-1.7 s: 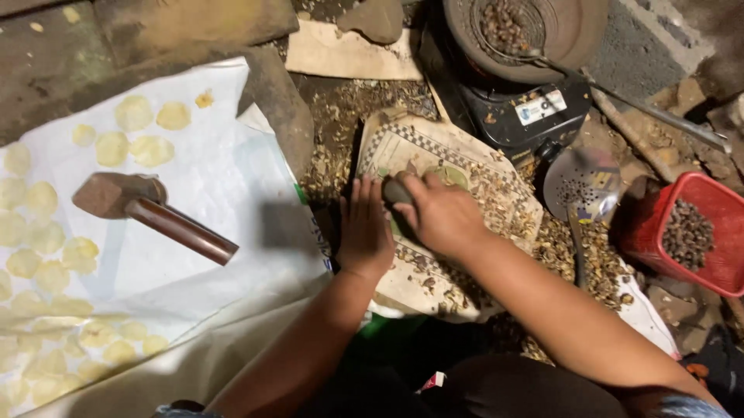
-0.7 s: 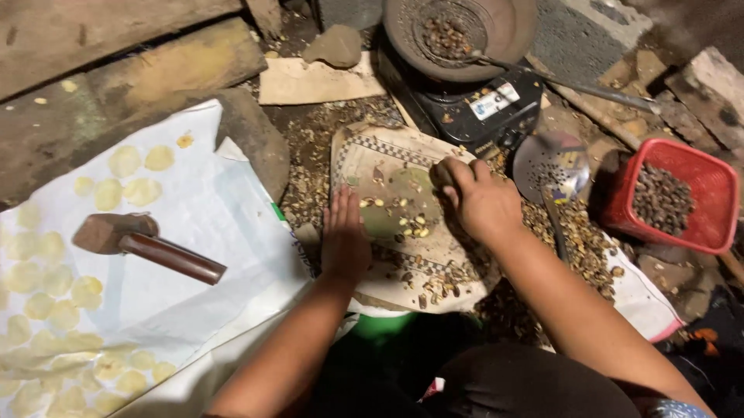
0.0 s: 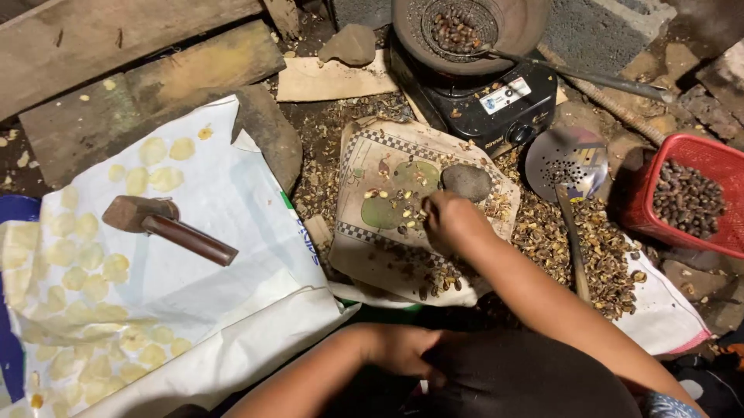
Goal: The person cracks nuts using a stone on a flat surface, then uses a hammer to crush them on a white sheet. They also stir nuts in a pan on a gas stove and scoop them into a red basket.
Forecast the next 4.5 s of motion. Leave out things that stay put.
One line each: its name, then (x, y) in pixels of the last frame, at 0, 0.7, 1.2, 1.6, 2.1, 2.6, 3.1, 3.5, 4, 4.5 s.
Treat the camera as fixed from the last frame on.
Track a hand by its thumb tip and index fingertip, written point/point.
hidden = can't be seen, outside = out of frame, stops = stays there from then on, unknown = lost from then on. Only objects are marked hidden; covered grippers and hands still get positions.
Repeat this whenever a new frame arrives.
hammer with brown handle: (164, 226) (164, 226) (164, 226) (164, 226) (164, 226) (164, 226) (164, 226) (164, 226) (164, 226) (131, 204)
handful of pale shelled kernels: (401, 211) (401, 211) (378, 194) (375, 203) (386, 216) (379, 227) (388, 225) (290, 203) (73, 155) hidden
left hand: (431, 380)/(463, 357) (398, 368)/(411, 359) (378, 207)/(374, 196) (374, 201)/(366, 204) (365, 197)/(383, 205) (370, 211)/(376, 198) (373, 209)/(380, 211) (399, 205)/(402, 217) (83, 106)/(127, 132) (84, 205)/(79, 194)
right hand: (432, 211)/(433, 211) (421, 189)/(417, 190) (398, 195)/(395, 189) (418, 216)/(411, 211) (398, 217)/(397, 212) (408, 211)/(412, 203) (393, 221)/(391, 220) (379, 239)/(381, 237) (383, 200)/(385, 188) (137, 214)/(162, 200)

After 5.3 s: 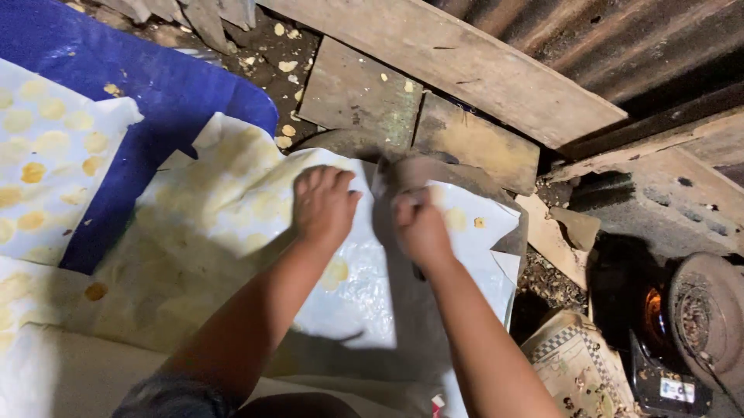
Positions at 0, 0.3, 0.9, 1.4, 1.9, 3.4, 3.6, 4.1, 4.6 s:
hammer with brown handle: (410, 200) (424, 188) (442, 135) (428, 138) (388, 185) (455, 176) (458, 193) (424, 198) (381, 235)
left hand: (353, 196)/(349, 180) (329, 201)/(335, 195) (350, 183)/(349, 149) (348, 197)/(356, 182) (335, 211)/(329, 186) (364, 210)/(364, 201) (351, 205)/(353, 192) (349, 226)/(345, 219) (313, 226)/(310, 213)
right hand: (412, 198)/(422, 204) (411, 185)/(429, 188) (406, 144)/(421, 154) (410, 135)/(424, 145) (377, 190)/(397, 188) (446, 178)/(457, 180) (428, 197)/(424, 209) (406, 207)/(417, 213) (369, 243)/(392, 229)

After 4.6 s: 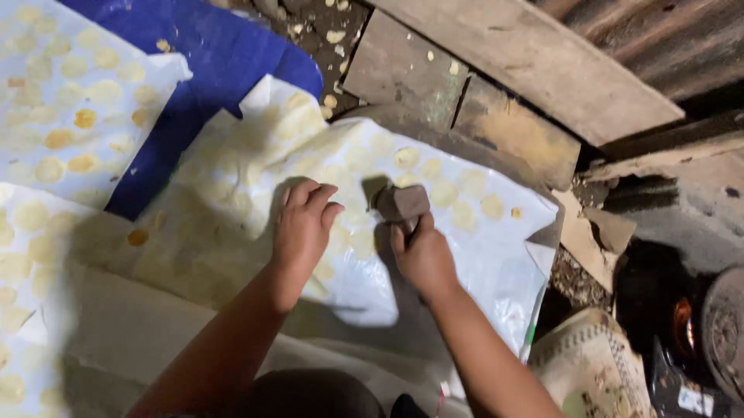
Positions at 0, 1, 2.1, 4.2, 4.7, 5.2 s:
hammer with brown handle: (407, 218) (440, 191) (433, 268) stops
long-handled wire strainer: (724, 372) (724, 372) (724, 372) outside (718, 390) (718, 390)
handful of brown roasted nuts: hidden hidden hidden (715, 353) (718, 355) (690, 346)
left hand: (340, 201)/(339, 186) (353, 185)/(344, 153) (322, 202)/(347, 151) unknown
right hand: (395, 225)/(419, 214) (418, 211)/(441, 205) (612, 380)/(628, 378) outside (725, 358)/(725, 368) (697, 345)/(686, 347)

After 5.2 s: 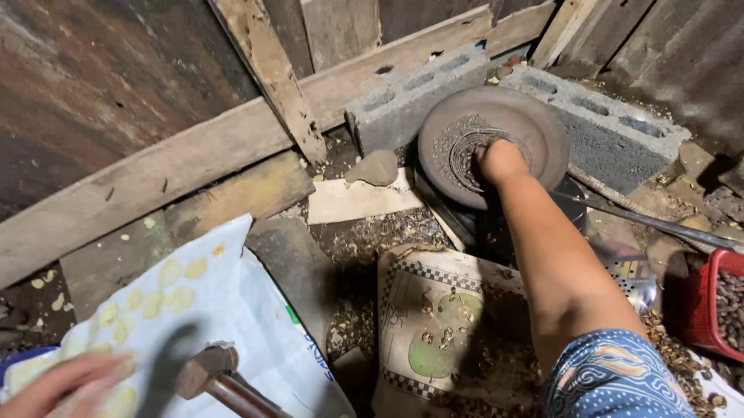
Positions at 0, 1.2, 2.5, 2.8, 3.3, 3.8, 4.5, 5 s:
round grey stone: hidden (484, 295) (450, 294) (444, 300) (458, 319) (446, 289) (454, 322) (426, 329)
handful of brown roasted nuts: (481, 153) hidden (425, 341) (424, 334) hidden hidden hidden hidden
left hand: (162, 368)/(168, 345) (426, 337)/(427, 324) (435, 343)/(429, 335) (434, 344)/(429, 334) (419, 335)/(416, 325) (423, 336)/(418, 330) (412, 330)/(413, 321) (414, 334)/(413, 318)
right hand: (481, 148)/(489, 153) (474, 317)/(476, 288) (444, 315)/(449, 289) (441, 326)/(446, 301) (447, 340)/(456, 313) (433, 297)/(446, 280) (438, 335)/(449, 310) (426, 352)/(422, 319)

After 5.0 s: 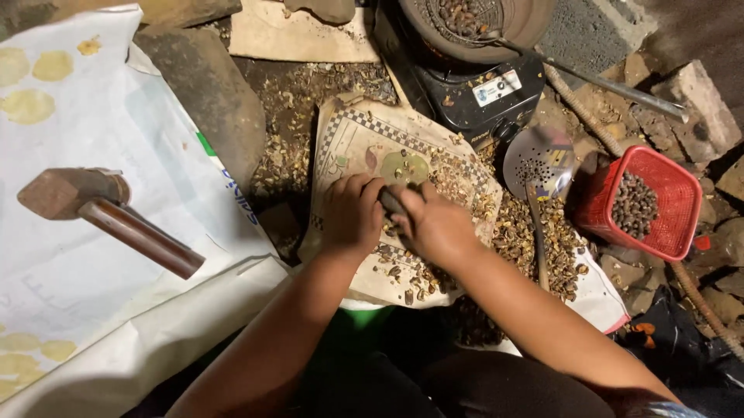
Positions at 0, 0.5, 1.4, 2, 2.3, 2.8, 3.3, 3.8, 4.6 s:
round grey stone: (394, 200) (412, 186) (411, 196) (409, 194) (401, 189) (398, 195) (393, 196) (404, 196) (390, 198)
left hand: (381, 203)/(384, 185) (379, 196)/(379, 188) (394, 203)/(391, 193) (377, 199)/(377, 191) (383, 206)/(378, 188) (371, 203)/(371, 196) (369, 207)/(375, 191) (379, 205)/(378, 196) (370, 202)/(371, 195)
right hand: (400, 216)/(400, 184) (412, 195)/(419, 173) (419, 220)/(420, 189) (409, 210)/(413, 183) (401, 211)/(406, 179) (404, 214)/(406, 187) (397, 208)/(399, 176) (404, 214)/(409, 189) (397, 217)/(396, 190)

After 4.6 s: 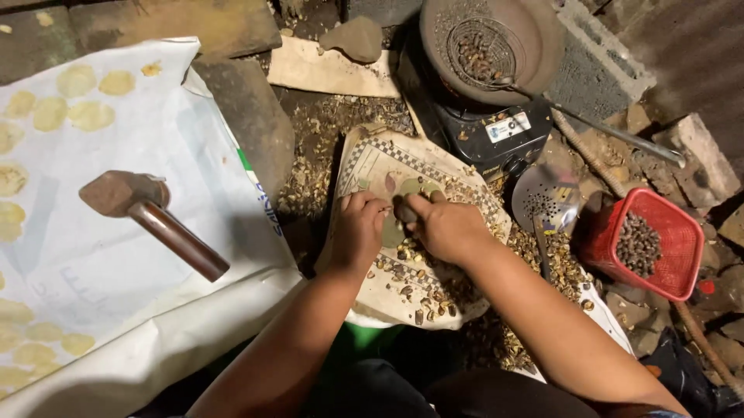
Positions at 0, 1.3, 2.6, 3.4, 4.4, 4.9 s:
round grey stone: (407, 210) (416, 192) (410, 188) (495, 235) (518, 236) (518, 236)
handful of pale shelled kernels: hidden hidden (413, 235) (413, 235) (413, 235) (395, 213)
left hand: (387, 214)/(388, 208) (374, 214)/(381, 202) (382, 211)/(381, 183) (416, 251)/(417, 245) (396, 236)/(401, 230) (399, 211)/(402, 200)
right hand: (413, 229)/(413, 203) (410, 207)/(421, 182) (410, 204)/(417, 179) (473, 245)/(478, 223) (451, 224)/(448, 218) (423, 201)/(428, 194)

